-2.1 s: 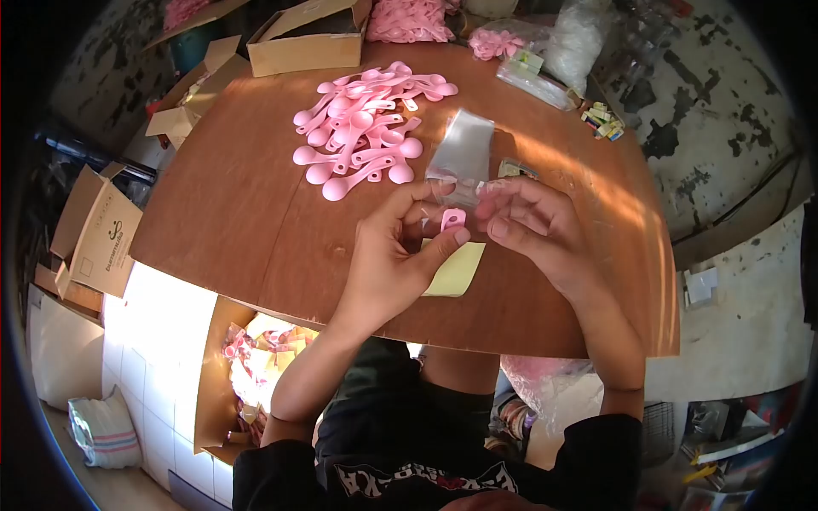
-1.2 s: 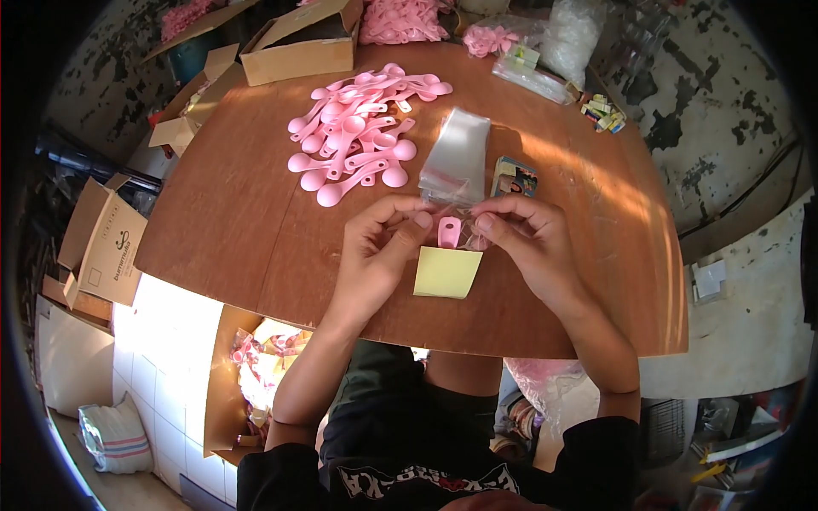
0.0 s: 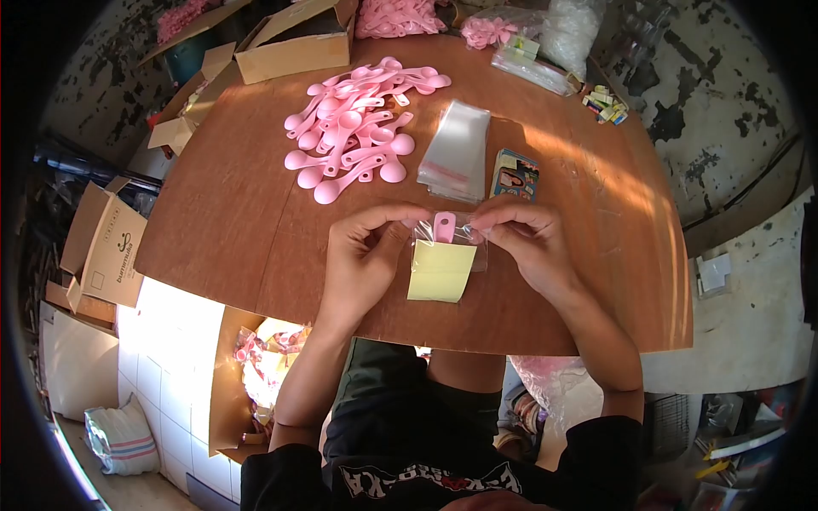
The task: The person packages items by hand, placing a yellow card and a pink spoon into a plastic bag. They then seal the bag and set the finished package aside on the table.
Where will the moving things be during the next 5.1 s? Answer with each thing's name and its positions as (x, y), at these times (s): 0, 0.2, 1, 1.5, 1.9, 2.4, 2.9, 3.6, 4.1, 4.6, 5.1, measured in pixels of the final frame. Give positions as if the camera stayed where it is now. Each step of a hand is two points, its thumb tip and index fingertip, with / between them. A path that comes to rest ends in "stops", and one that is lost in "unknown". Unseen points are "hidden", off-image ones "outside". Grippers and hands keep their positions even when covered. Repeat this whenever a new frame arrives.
clear bag with yellow card and pink spoon: (442, 261) (441, 261) (393, 379) hidden hidden hidden hidden hidden hidden hidden hidden
clear plastic bag: (455, 148) (455, 148) (455, 148) (455, 148) (456, 145) (458, 141) (459, 141) (451, 222) (411, 246) (416, 288) (417, 296)
yellow card with printed front: (514, 176) (514, 176) (514, 176) (514, 176) (514, 176) (514, 176) (514, 176) (514, 176) (521, 181) (477, 215) (421, 286)
left hand: (410, 220)/(426, 212) (401, 222)/(424, 216) (382, 389)/(396, 355) (329, 377)/(323, 348) (413, 369)/(428, 341) (412, 208)/(427, 182) (422, 195)/(441, 171) (433, 260)/(446, 233) (406, 228)/(408, 218) (422, 264)/(425, 258) (436, 284)/(438, 277)
right hand: (485, 229)/(473, 224) (485, 233)/(471, 225) (465, 296)/(456, 270) (461, 167)/(462, 164) (467, 161)/(464, 157) (463, 168)/(462, 168) (467, 158)/(462, 161) (486, 245)/(488, 239) (523, 218)/(524, 204) (541, 203)/(541, 192) (469, 262)/(464, 250)

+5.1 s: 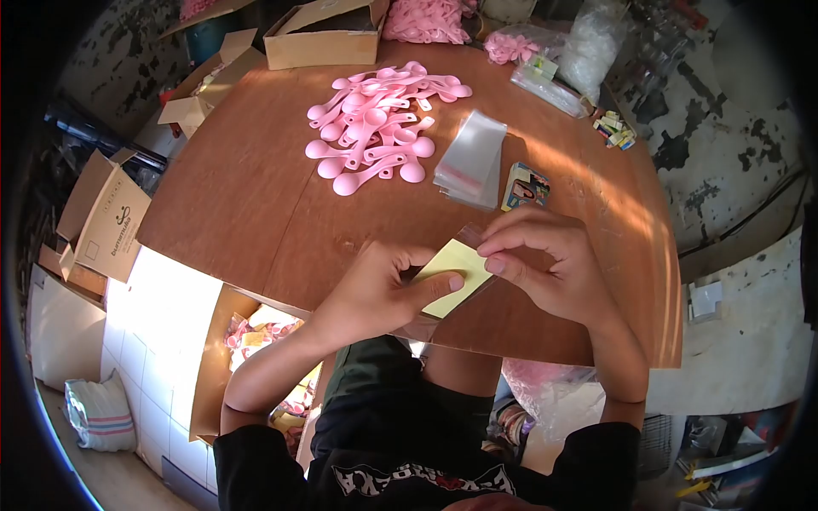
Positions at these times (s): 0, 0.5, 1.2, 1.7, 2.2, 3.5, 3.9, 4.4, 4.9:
clear plastic bag: (441, 287) (443, 288) (379, 289) (374, 289) (407, 276) (444, 268) (521, 196) (454, 266) (463, 286)
yellow card with printed front: (450, 276) (438, 300) (367, 317) (363, 321) (402, 307) (445, 297) (540, 215) (446, 303) (447, 314)
pink plastic spoon: (368, 171) (368, 171) (368, 171) (377, 170) (467, 154) (448, 247) (514, 187) (451, 279) (440, 299)
left hand: (457, 279)/(457, 273) (458, 285)/(457, 256) (387, 297)/(376, 256) (384, 298)/(374, 252) (424, 283)/(410, 236) (455, 278)/(435, 215) (447, 279)/(395, 188) (451, 251)/(452, 212) (454, 289)/(462, 241)
right hand: (492, 260)/(488, 248) (476, 292)/(454, 273) (421, 162)/(418, 151) (399, 158)/(394, 150) (524, 136)/(516, 129) (466, 217)/(470, 201) (546, 191)/(556, 171) (465, 240)/(462, 222) (485, 241)/(482, 233)

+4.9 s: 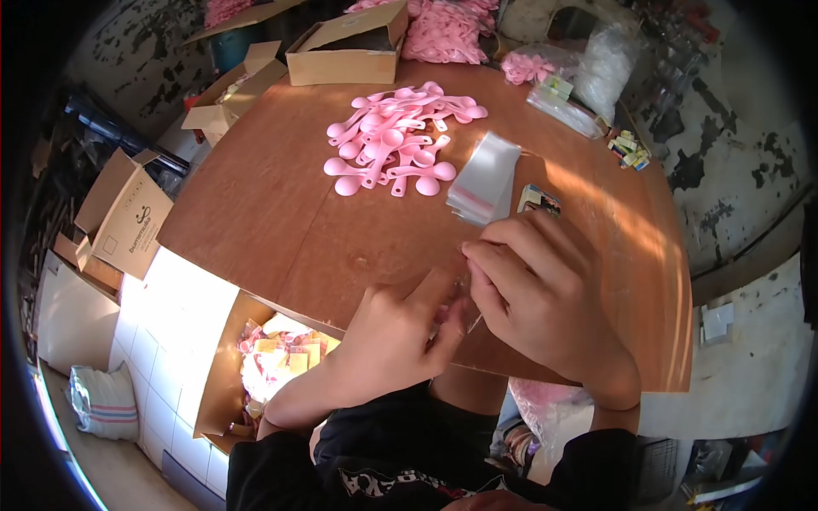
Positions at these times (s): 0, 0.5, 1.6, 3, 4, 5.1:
clear plastic bag: (463, 304) (462, 305) (492, 263) (470, 282) (316, 373) hidden
yellow card with printed front: (440, 329) (438, 340) (488, 277) (468, 293) (317, 376) hidden
pink plastic spoon: (442, 316) (436, 318) (485, 268) (469, 250) hidden hidden
clear plastic bag: (484, 178) (484, 178) (484, 178) (484, 178) (484, 178) (438, 317)
left hand: (454, 307)/(464, 261) (426, 300)/(445, 257) (469, 305)/(427, 204) (437, 242)/(457, 234) (321, 364)/(327, 352) (433, 320)/(431, 311)
right hand: (484, 262)/(480, 254) (595, 266)/(607, 260) (521, 250)/(522, 242) (511, 255)/(501, 246) (509, 208)/(507, 200) (529, 242)/(532, 222)

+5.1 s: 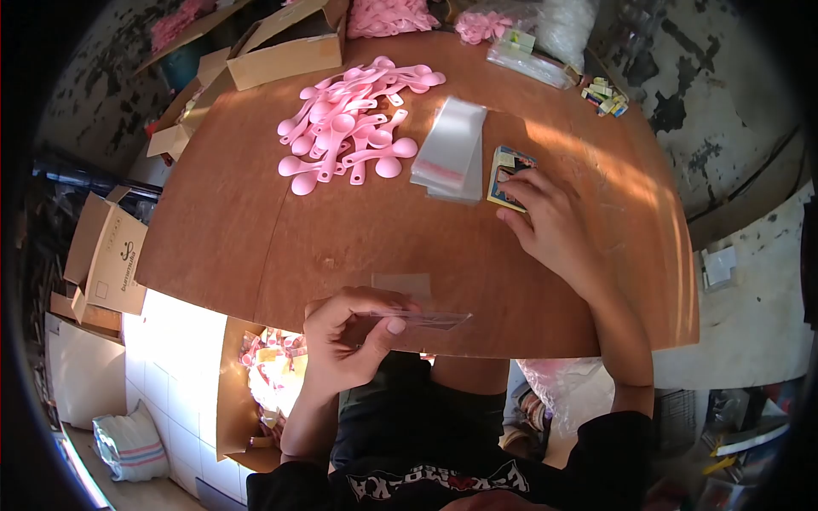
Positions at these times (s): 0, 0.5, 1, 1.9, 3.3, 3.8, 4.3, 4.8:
clear plastic bag: (415, 313) (425, 270) (436, 274) (455, 271) (392, 273) (389, 276) (386, 276) (450, 264)
yellow card with printed front: (510, 178) (515, 181) (497, 204) (456, 283) (353, 292) (355, 297) (362, 315) (421, 310)
pink plastic spoon: (423, 78) (423, 78) (423, 78) (423, 78) (399, 77) (415, 88) (427, 86) (553, 193)
left hand: (404, 325)/(400, 315) (407, 265)/(412, 244) (428, 260)/(427, 238) (454, 260)/(461, 233) (392, 291)/(382, 255) (395, 289)/(383, 251) (391, 290)/(377, 247) (454, 288)/(442, 244)
right hand: (506, 213)/(506, 190) (526, 208)/(527, 195) (543, 203)/(534, 191) (473, 288)/(462, 263) (407, 79)/(405, 71) (415, 86)/(411, 77) (422, 90)/(427, 73) (565, 186)/(614, 140)

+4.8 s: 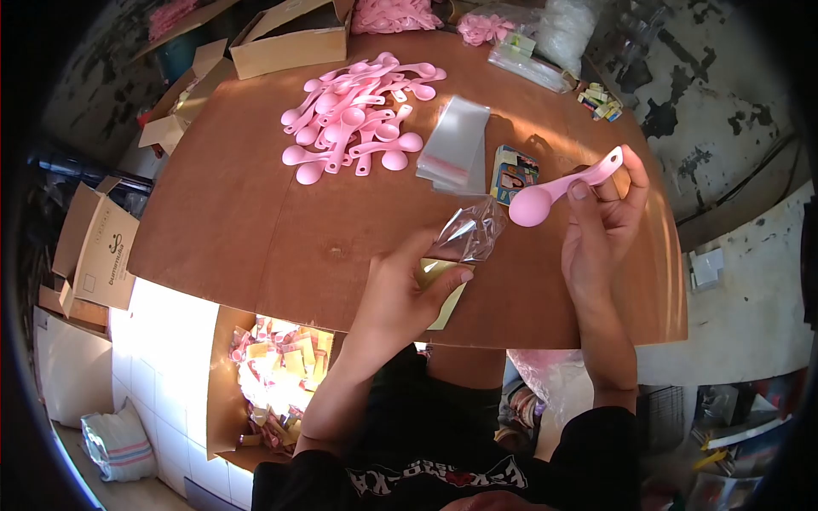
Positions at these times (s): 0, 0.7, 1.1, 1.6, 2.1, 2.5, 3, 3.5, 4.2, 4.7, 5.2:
clear plastic bag: (458, 255) (486, 261) (515, 191) (459, 251) (469, 277) (470, 300) (456, 289) (484, 252) (461, 224) (454, 238) (455, 247)
yellow card with printed front: (444, 294) (465, 294) (493, 212) (447, 292) (447, 303) (446, 312) (445, 324) (466, 290) (464, 252) (449, 271) (451, 271)
pink plastic spoon: (562, 188) (500, 241) (534, 186) (454, 248) (451, 263) (448, 277) (444, 294) (445, 260) (446, 221) (438, 225) (441, 236)
left hand: (467, 276)/(456, 233) (497, 287)/(484, 228) (482, 282)/(434, 184) (462, 244)/(456, 209) (453, 269)/(465, 239) (460, 289)/(480, 259) (420, 267)/(419, 217) (461, 243)/(451, 192) (458, 239)/(454, 195) (449, 234)/(449, 218) (428, 223)/(436, 209)
right hand: (575, 181)/(619, 143) (518, 217)/(520, 191) (579, 168)/(573, 149) (493, 224)/(484, 200) (480, 253)/(484, 230) (509, 249)/(506, 238) (633, 166)/(624, 156) (522, 233)/(507, 206) (485, 198)/(478, 174) (489, 223)/(480, 201) (487, 226)/(477, 213)

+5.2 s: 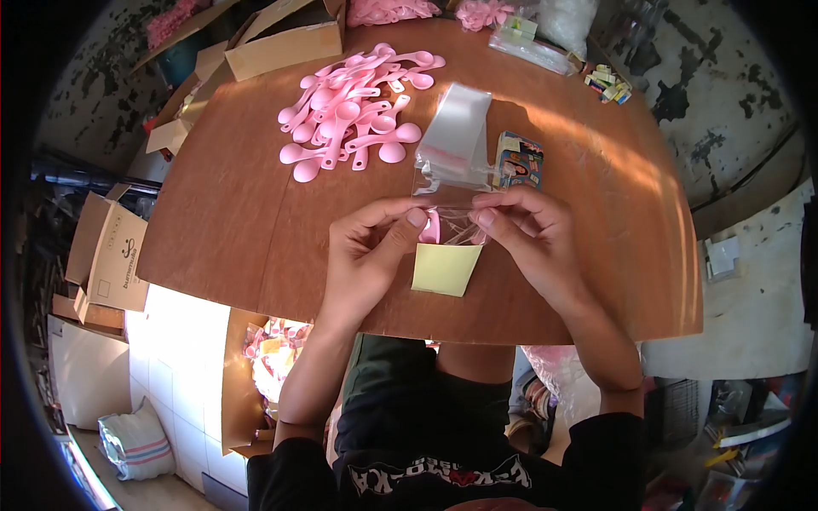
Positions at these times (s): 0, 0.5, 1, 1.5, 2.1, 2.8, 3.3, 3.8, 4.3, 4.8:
clear plastic bag: (449, 243) (451, 269) (445, 274) (357, 383) hidden hidden hidden hidden hidden hidden
yellow card with printed front: (445, 268) (449, 288) (444, 292) (356, 394) hidden hidden hidden hidden hidden hidden
pink plastic spoon: (429, 233) (430, 244) (426, 247) (342, 370) hidden hidden hidden hidden hidden hidden
clear plastic bag: (455, 130) (455, 130) (455, 130) (455, 130) (455, 130) (447, 131) (451, 131) (461, 123) (427, 264) (410, 282)
left hand: (418, 218)/(428, 203) (407, 229)/(422, 210) (399, 235)/(413, 217) (339, 383)/(342, 357) (370, 407)/(380, 372) (422, 348)/(430, 322) (444, 291)/(445, 253) (445, 212)/(449, 175) (429, 303)/(439, 279) (403, 269)/(399, 238)
right hand: (482, 219)/(471, 205) (489, 222)/(479, 214) (489, 244)/(477, 232) (465, 246)/(457, 227) (461, 136)/(461, 141) (464, 143)/(465, 146) (455, 136)/(457, 137) (480, 99)/(480, 101) (476, 295)/(477, 279) (529, 193)/(527, 178)

